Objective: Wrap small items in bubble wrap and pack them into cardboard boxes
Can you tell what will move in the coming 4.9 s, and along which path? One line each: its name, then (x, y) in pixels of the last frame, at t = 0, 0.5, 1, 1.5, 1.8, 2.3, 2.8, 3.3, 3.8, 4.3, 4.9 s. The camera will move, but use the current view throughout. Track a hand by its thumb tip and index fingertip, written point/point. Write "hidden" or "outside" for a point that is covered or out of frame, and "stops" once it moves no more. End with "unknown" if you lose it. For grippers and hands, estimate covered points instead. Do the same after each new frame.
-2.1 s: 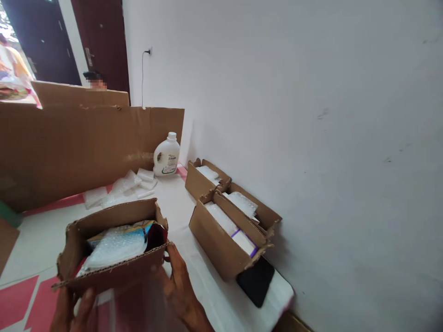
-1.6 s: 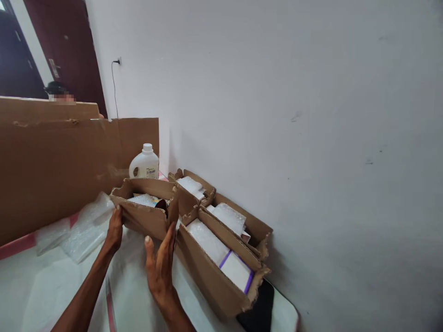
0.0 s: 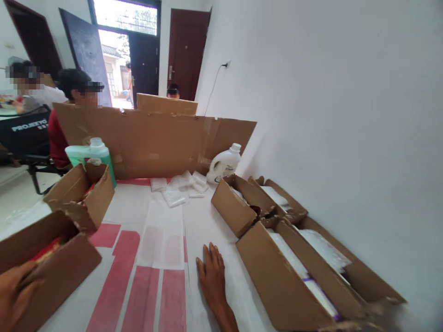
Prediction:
bubble wrap sheet: (174, 197) (174, 197) (185, 183) (248, 183) (307, 282) outside (178, 327) outside outside outside outside
right hand: (198, 258)/(203, 246) (181, 205)/(182, 195) (194, 184)/(189, 188) (274, 194)/(263, 194) (406, 330)/(360, 301) outside outside outside outside outside outside

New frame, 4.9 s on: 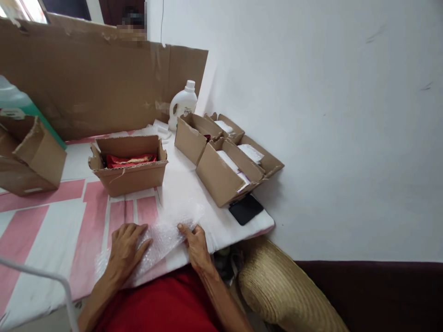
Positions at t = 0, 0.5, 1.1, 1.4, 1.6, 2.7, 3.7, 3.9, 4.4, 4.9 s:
bubble wrap sheet: (154, 243) (155, 244) (132, 241) (131, 247) (132, 243) (145, 237) (143, 245) (144, 238) (142, 236) (139, 235)
left hand: (148, 238)/(146, 226) (161, 230)/(159, 226) (156, 257)/(166, 255) (164, 269)/(167, 258) unknown
right hand: (179, 224)/(179, 222) (180, 224)/(180, 224) (206, 219)/(201, 224) (188, 258)/(183, 256) (126, 278)/(129, 269) (178, 225)/(184, 201) (200, 226)/(197, 230) (199, 224)/(197, 228) (196, 224)/(198, 231) (182, 228)/(179, 223)

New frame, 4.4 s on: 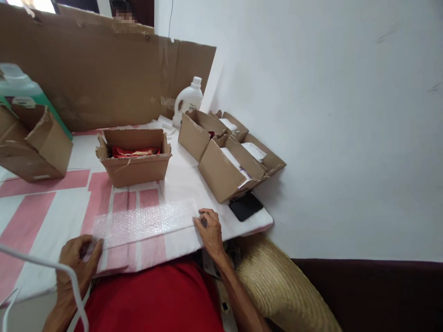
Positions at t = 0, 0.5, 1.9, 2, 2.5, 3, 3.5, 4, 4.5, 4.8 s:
bubble wrap sheet: (144, 225) (141, 223) (146, 224) (146, 223) (168, 214) (168, 213) (166, 215) (174, 207) (175, 209) (172, 204)
left hand: (101, 241)/(94, 238) (134, 257)/(139, 237) (102, 246)/(93, 256) (102, 244)/(94, 253) (163, 222)/(157, 229) (163, 224)/(162, 231) (143, 231)/(130, 229) (168, 223)/(164, 227) (173, 233)/(179, 216) (172, 235)/(178, 219)
right hand: (197, 217)/(198, 224) (183, 219)/(181, 214) (129, 258)/(133, 243) (130, 258)/(132, 243) (141, 257)/(136, 249) (161, 252)/(156, 243) (162, 241)/(158, 229) (173, 227)/(169, 229) (181, 219)/(183, 215) (174, 213)/(173, 203)

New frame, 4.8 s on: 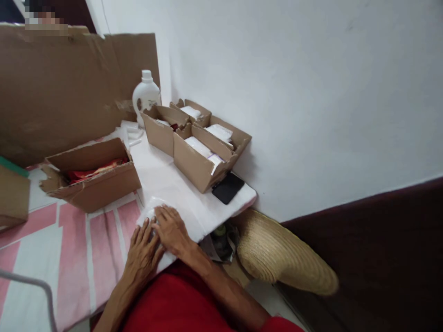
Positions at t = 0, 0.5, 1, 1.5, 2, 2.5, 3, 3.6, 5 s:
cardboard box with red packets: (93, 175) (93, 175) (93, 175) (93, 175) (93, 175) (79, 174) (121, 154) (155, 140) (152, 138)
cardboard box with brown and red packets: (12, 196) (12, 196) (12, 196) (12, 196) (12, 196) (12, 196) (12, 196) (12, 196) (27, 199)
bubble wrap sheet: (154, 214) (157, 223) (112, 185) (96, 177) (103, 171) (82, 168) (124, 149) (156, 135) (152, 133)
bubble wrap sheet: hidden hidden hidden hidden (93, 151) (93, 151) (93, 151) (93, 151) (94, 139)
left hand: (161, 245)/(163, 227) (141, 229)/(139, 224) (81, 189)/(77, 179) (75, 176)/(74, 164) (56, 206)/(56, 197) (56, 206)/(54, 192) (97, 161)/(101, 160) (141, 139)/(133, 139) (6, 200)/(18, 193)
right hand: (155, 223)/(153, 213) (166, 208)/(166, 207) (121, 174)/(130, 169) (112, 173)/(112, 169) (141, 154)/(145, 153) (116, 188)/(124, 163) (144, 184)/(154, 161) (161, 176)/(168, 161) (91, 141)/(97, 144)

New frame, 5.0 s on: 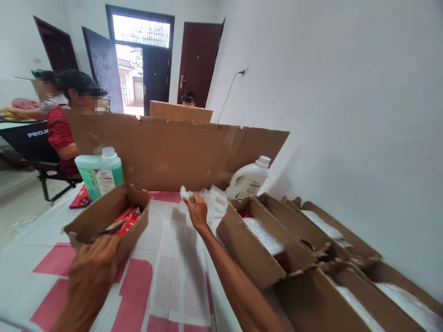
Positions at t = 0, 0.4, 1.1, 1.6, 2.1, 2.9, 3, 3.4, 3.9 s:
cardboard box with brown and red packets: (112, 226) (176, 259) (189, 266) stops
bubble wrap sheet: (187, 195) hidden hidden outside stops
left hand: (110, 248)/(120, 241) (154, 302)/(172, 303) outside outside outside outside outside unknown
right hand: (186, 197)/(188, 202) (237, 278)/(228, 285) outside unknown

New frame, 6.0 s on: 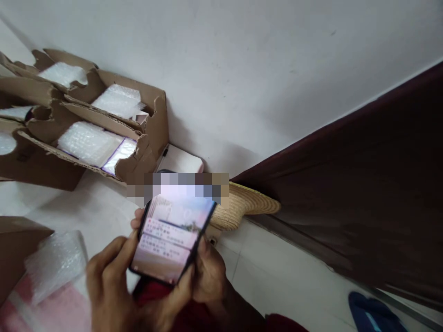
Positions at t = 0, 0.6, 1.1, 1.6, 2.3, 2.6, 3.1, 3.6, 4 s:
bubble wrap sheet: (57, 265) (57, 265) (57, 265) (57, 265) outside outside outside outside outside
black smartphone: (173, 229) (181, 179) (175, 166) (164, 182) stops
left hand: (153, 259)/(123, 233) (185, 191)/(170, 179) (183, 180)/(167, 169) (161, 237)/(155, 233) outside outside outside outside outside

